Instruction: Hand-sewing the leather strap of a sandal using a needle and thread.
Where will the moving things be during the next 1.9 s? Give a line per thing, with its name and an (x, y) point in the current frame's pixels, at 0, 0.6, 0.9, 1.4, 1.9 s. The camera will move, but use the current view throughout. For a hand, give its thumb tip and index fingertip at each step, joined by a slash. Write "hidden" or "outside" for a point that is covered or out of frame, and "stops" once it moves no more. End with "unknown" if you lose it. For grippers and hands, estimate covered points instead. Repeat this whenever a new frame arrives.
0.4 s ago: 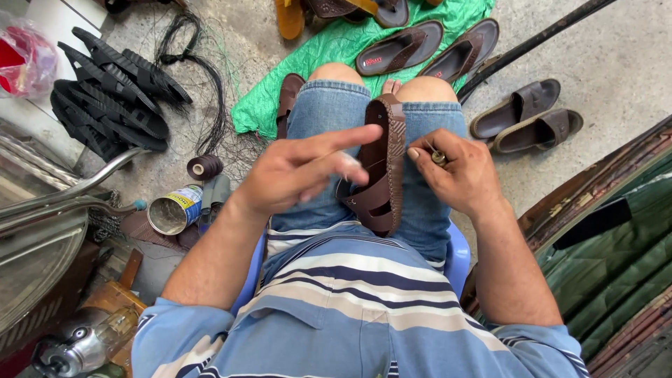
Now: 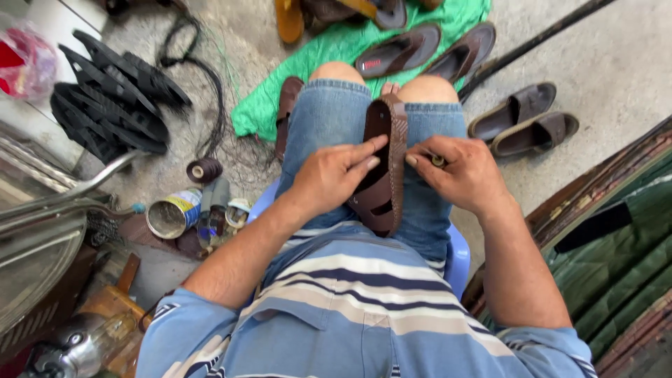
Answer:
stitching awl: (436, 160) (413, 158) (406, 153) (409, 153) hidden
sewing thread: (373, 154) (368, 157) (377, 160) (392, 166) hidden
left hand: (375, 162)/(382, 139) (232, 108)/(217, 69) (380, 170)/(383, 153) (390, 167)/(394, 161) (375, 173)/(381, 167)
right hand: (411, 160)/(411, 154) (435, 171)/(401, 152) (421, 165)/(400, 153) (422, 164)/(405, 152) (415, 170)/(403, 155)

